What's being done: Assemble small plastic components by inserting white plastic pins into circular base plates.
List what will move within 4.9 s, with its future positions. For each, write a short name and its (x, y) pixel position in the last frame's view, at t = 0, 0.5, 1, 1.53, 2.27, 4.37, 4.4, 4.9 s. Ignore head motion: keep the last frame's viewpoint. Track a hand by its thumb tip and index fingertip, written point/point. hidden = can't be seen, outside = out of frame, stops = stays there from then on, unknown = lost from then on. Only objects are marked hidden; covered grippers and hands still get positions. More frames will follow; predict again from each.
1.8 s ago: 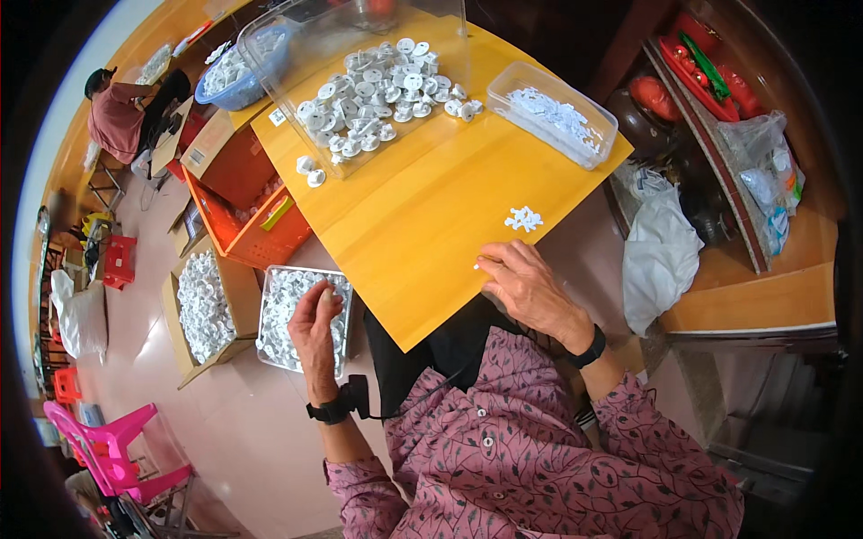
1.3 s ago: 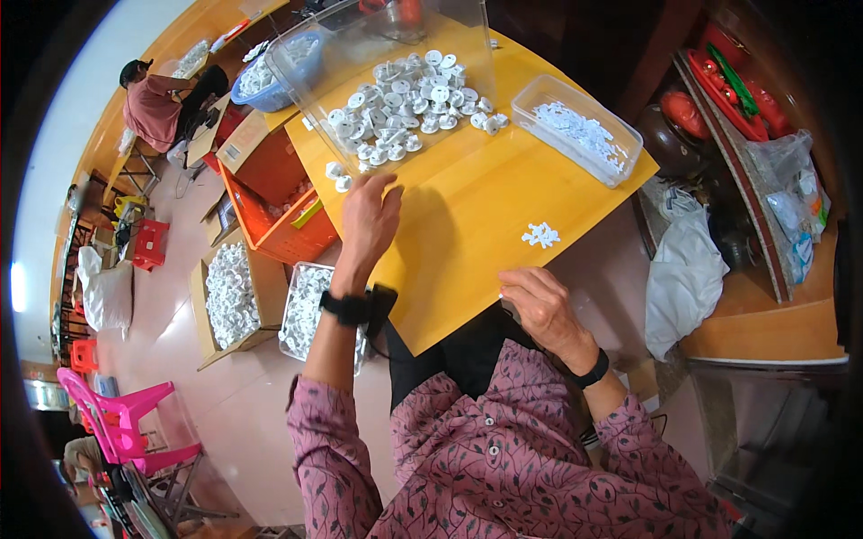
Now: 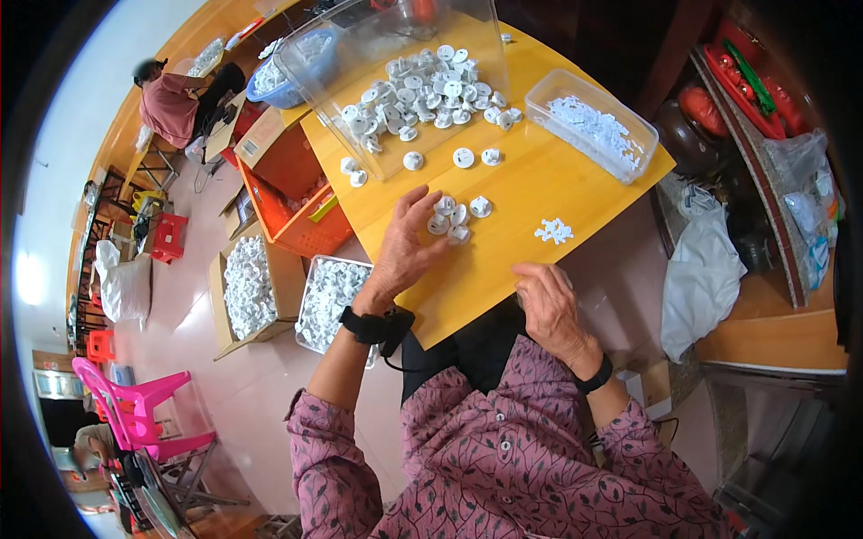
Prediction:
small white plastic pin: hidden hidden (515, 288) (473, 309) (472, 312) hidden hidden hidden
white circular base plate: (438, 224) (442, 222) (425, 251) (453, 303) (465, 310) (407, 318) stops
left hand: (448, 241)/(441, 191) (435, 233)/(440, 214) (429, 263)/(422, 245) (435, 313)/(445, 285) (445, 311)/(463, 294) (380, 317)/(408, 305) (380, 317)/(408, 305) (386, 321)/(410, 309)
right hand: (528, 289)/(527, 286) (528, 282)/(530, 280) (520, 291)/(515, 287) (486, 307)/(481, 304) (483, 312)/(483, 298) (443, 325)/(437, 320) (440, 325)/(435, 321) (425, 325)/(421, 320)

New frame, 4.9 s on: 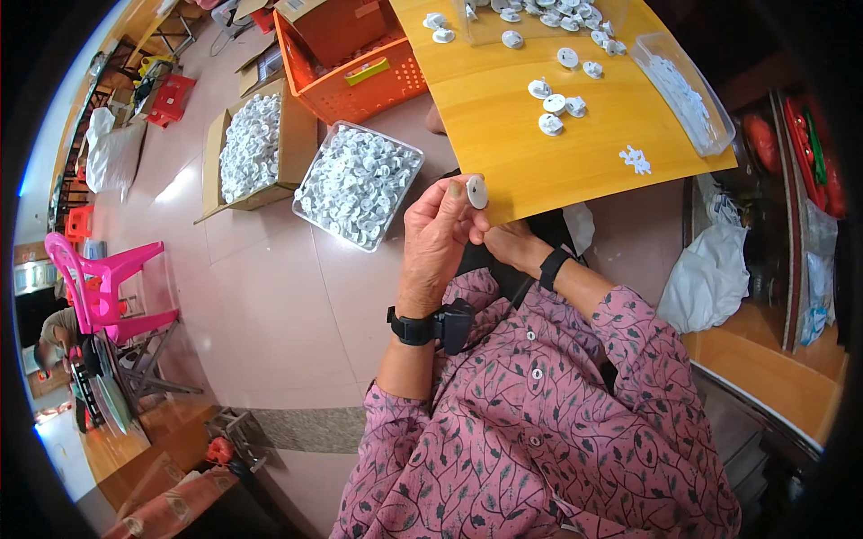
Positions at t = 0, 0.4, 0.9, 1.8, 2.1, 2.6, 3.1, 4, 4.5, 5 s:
small white plastic pin: hidden hidden hidden hidden hidden (514, 259) (540, 215) (540, 210) (546, 211) (539, 209)
white circular base plate: (476, 193) (482, 196) (463, 192) (460, 191) (459, 191) (475, 198) hidden hidden (523, 211) (523, 209)
right hand: (467, 211)/(460, 205) (477, 216)/(468, 214) (489, 215)/(484, 208) (493, 211)/(489, 204) (492, 213)/(488, 203) (520, 258)/(518, 262) (552, 220)/(547, 224) (548, 214)/(548, 213) (555, 215)/(559, 211) (544, 217)/(551, 213)

